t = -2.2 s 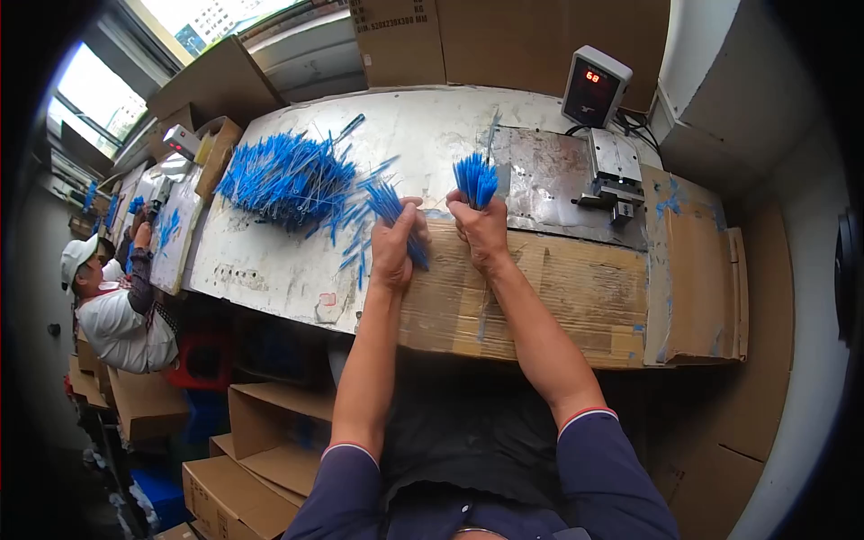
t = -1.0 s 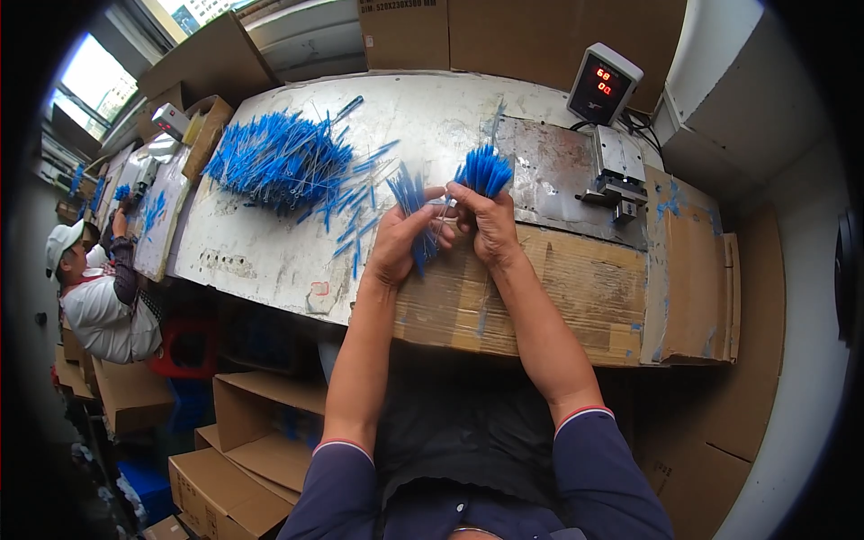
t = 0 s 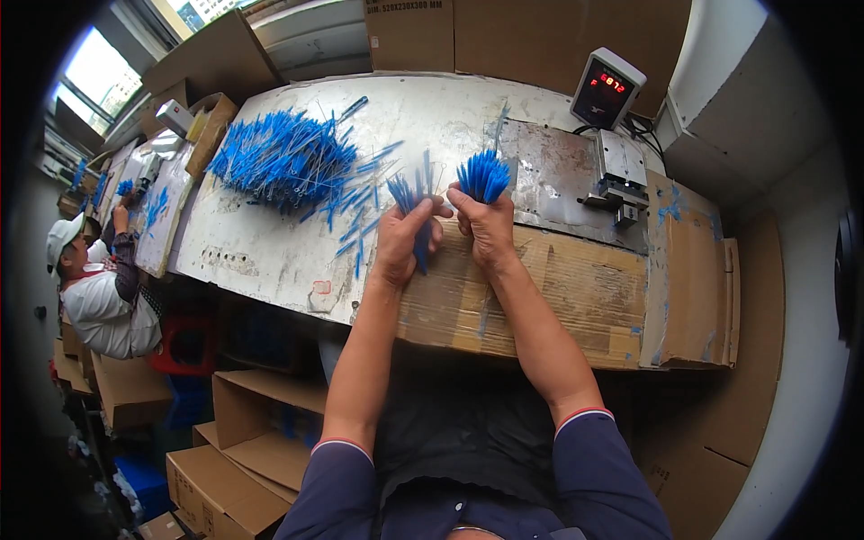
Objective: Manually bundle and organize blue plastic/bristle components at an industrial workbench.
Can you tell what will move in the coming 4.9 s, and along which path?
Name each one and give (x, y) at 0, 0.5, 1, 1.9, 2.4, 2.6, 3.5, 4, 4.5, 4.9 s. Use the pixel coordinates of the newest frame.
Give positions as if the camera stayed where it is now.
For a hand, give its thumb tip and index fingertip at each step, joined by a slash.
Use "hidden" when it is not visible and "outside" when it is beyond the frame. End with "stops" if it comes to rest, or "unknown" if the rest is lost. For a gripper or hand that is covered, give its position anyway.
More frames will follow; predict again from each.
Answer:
thick bundle of blue-tipped metal needles: (483, 182) (478, 182) (478, 182) (527, 173) (491, 179) (492, 179) (497, 176) (489, 179) (487, 178) (552, 180)
left hand: (426, 201)/(437, 199) (434, 209)/(443, 212) (436, 207)/(443, 211) (438, 206)/(443, 209) (448, 212)/(452, 215) (447, 213)/(454, 214) (440, 208)/(451, 215) (444, 213)/(450, 223) (446, 212)/(452, 219) (441, 207)/(450, 204)
right hand: (452, 193)/(454, 189) (446, 193)/(448, 189) (447, 193)/(448, 186) (503, 167)/(502, 172) (456, 187)/(465, 185) (458, 186)/(465, 185) (468, 183)/(470, 181) (454, 188)/(459, 187) (454, 190)/(460, 193) (528, 170)/(519, 171)

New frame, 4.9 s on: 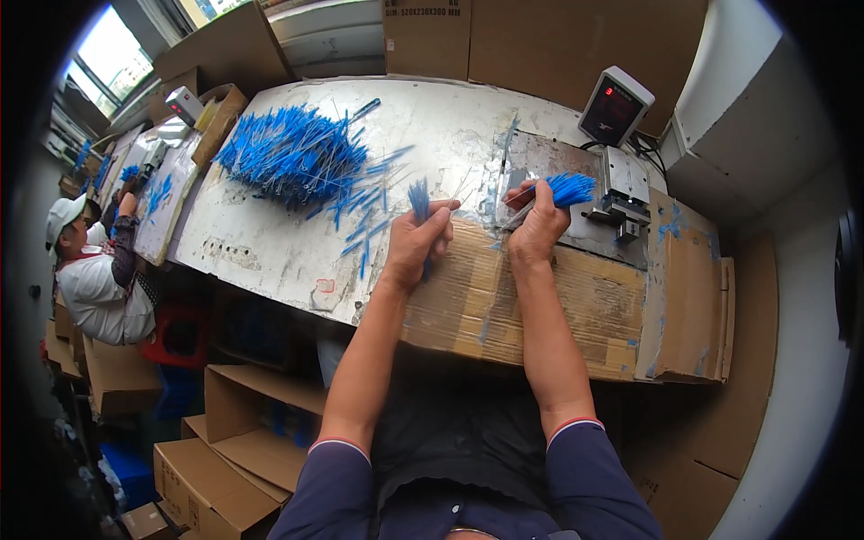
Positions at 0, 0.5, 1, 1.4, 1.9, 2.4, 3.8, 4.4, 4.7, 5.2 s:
thick bundle of blue-tipped metal needles: (559, 193) (433, 226) (446, 211) (482, 196) (468, 196) (485, 187) (476, 191) (500, 189) (488, 188) (485, 188)
thin bunch of blue-tipped metal needles: (421, 216) (417, 199) (396, 208) (386, 214) (381, 216) (397, 215) (435, 214) (435, 214) (429, 212) (424, 217)
left hand: (449, 213)/(458, 211) (439, 222)/(443, 216) (412, 200)/(423, 194) (397, 199)/(407, 190) (395, 200)/(405, 196) (415, 206)/(414, 197) (446, 225)/(448, 211) (440, 216)/(447, 218) (437, 215)/(444, 218) (430, 212)/(441, 219)
right hand: (536, 182)/(527, 182) (444, 216)/(441, 204) (453, 225)/(459, 212) (452, 209)/(455, 201) (446, 209)/(443, 204) (455, 208)/(455, 202) (448, 206)/(448, 203) (468, 196)/(468, 193) (461, 199)/(462, 195) (455, 202)/(458, 200)

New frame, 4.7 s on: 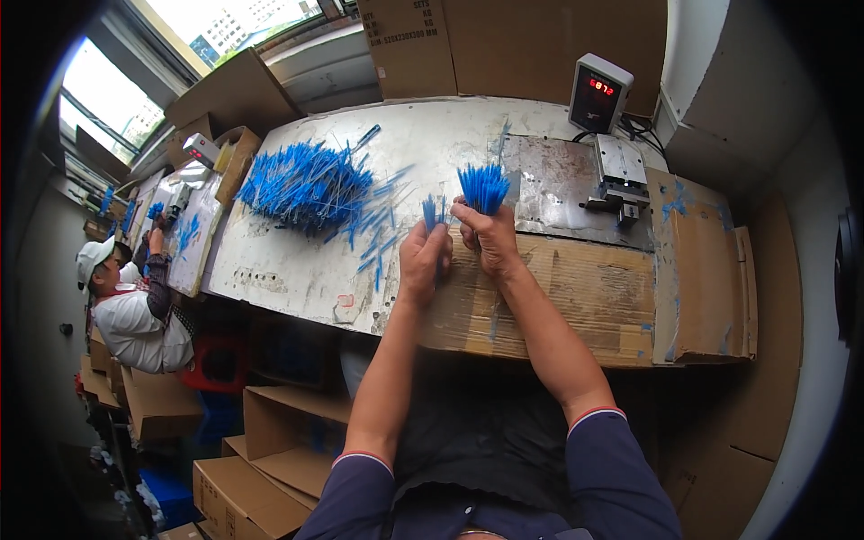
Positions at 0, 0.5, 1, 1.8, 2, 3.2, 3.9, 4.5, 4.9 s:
thick bundle of blue-tipped metal needles: (483, 193) (482, 194) (524, 190) (458, 217) (444, 235) hidden (506, 177) (521, 179) (499, 179)
thin bunch of blue-tipped metal needles: (433, 223) (429, 228) (406, 225) (399, 227) (401, 218) (427, 215) (423, 216) (429, 216) (422, 212)
left hand: (440, 225)/(449, 226) (434, 222)/(447, 228) (406, 218)/(420, 228) (424, 221)/(423, 220) (425, 217)/(421, 215) (430, 223)/(425, 219) stops
right hand: (460, 206)/(461, 203) (456, 210)/(458, 208) (494, 188)/(495, 187) (465, 215)/(455, 201) (452, 235)/(438, 222) unknown

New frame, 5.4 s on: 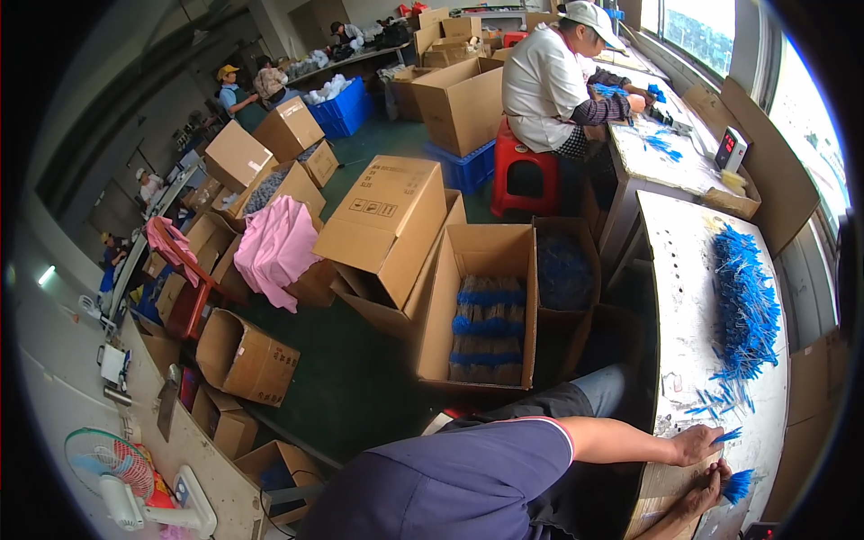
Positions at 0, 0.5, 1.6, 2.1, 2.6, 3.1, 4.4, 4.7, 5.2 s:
thick bundle of blue-tipped metal needles: (734, 486) (732, 470) (732, 494) (726, 461) (726, 459) (730, 470) (732, 486) (719, 469) (725, 465)
thin bunch of blue-tipped metal needles: (724, 437) (714, 412) (710, 430) (708, 421) (711, 424) (714, 432) (712, 434) (712, 426) (714, 423)
left hand: (720, 444)/(718, 435) (716, 420)/(710, 427) (717, 437)/(713, 447) (719, 421)/(720, 427) (721, 428)/(721, 433) (718, 444)/(713, 451) (712, 453)/(711, 455) (712, 445)/(711, 444) (722, 430)/(719, 437)
right hand: (721, 469)/(723, 464) (722, 450)/(722, 448) (736, 475)/(730, 473) (715, 450)/(713, 450) (713, 452)/(713, 448) (722, 458)/(723, 455) (731, 470)/(730, 473) (724, 466)/(736, 464) (718, 463)/(722, 459)

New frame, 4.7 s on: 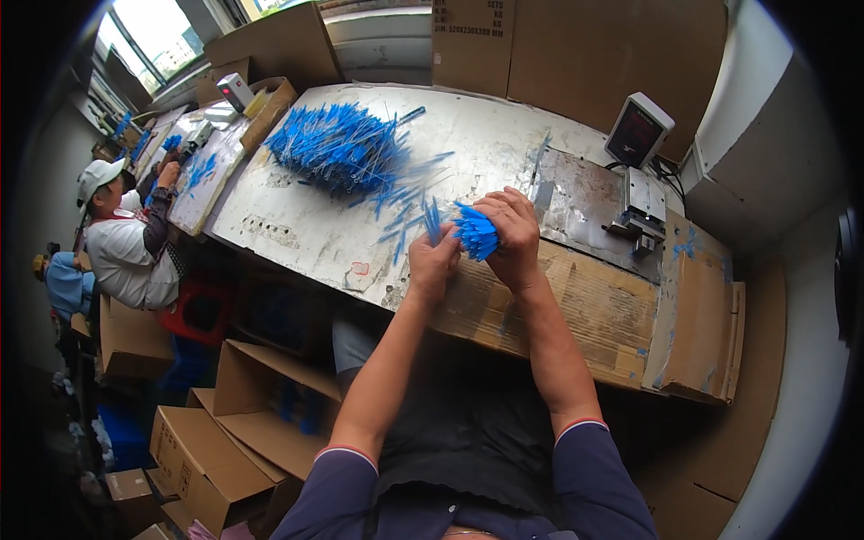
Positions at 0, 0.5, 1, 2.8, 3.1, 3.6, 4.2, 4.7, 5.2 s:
thick bundle of blue-tipped metal needles: (478, 232) (492, 209) (479, 214) (503, 206) (505, 205) (503, 206) (538, 199) (512, 203) (550, 195)
thin bunch of blue-tipped metal needles: (433, 225) (426, 226) (443, 230) (440, 233) (447, 235) (452, 232) (429, 228) (455, 237) (434, 233)
left hand: (454, 229)/(459, 226) (437, 217)/(451, 217) (466, 237)/(469, 234) (464, 232)/(467, 225) (465, 231)/(466, 233) (465, 231)/(465, 235) (441, 221)/(447, 225) (470, 236)/(479, 232) (452, 228)/(453, 221)
right hand: (480, 221)/(481, 207) (483, 220)/(482, 213) (459, 229)/(460, 224) (476, 213)/(484, 216) (477, 213)/(484, 216) (479, 212)/(480, 215) (509, 196)/(509, 196) (481, 212)/(484, 210) (515, 195)/(516, 195)

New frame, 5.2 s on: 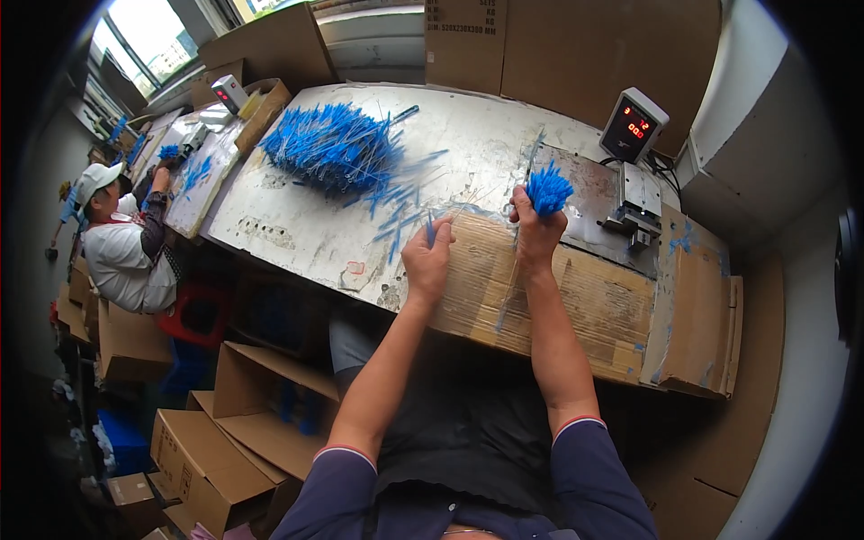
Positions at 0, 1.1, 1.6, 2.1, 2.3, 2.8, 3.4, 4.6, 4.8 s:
thick bundle of blue-tipped metal needles: (547, 193) (469, 218) (457, 221) (470, 225) (488, 213) (482, 207) (485, 215) (514, 214) hidden
left hand: (448, 226)/(450, 220) (414, 218)/(436, 210) (424, 217)/(448, 205) (422, 216)/(425, 185) (482, 240)/(488, 207) (436, 217)/(426, 185) (488, 178)/(497, 179) (531, 231)/(531, 199) (528, 233)/(519, 207)
right hand: (511, 193)/(512, 193) (444, 238)/(446, 231) (438, 244)/(438, 237) (451, 229)/(447, 228) (465, 222)/(462, 211) (461, 223)/(465, 206) (456, 238)/(459, 220) (465, 215)/(474, 189) (458, 218)/(467, 191)

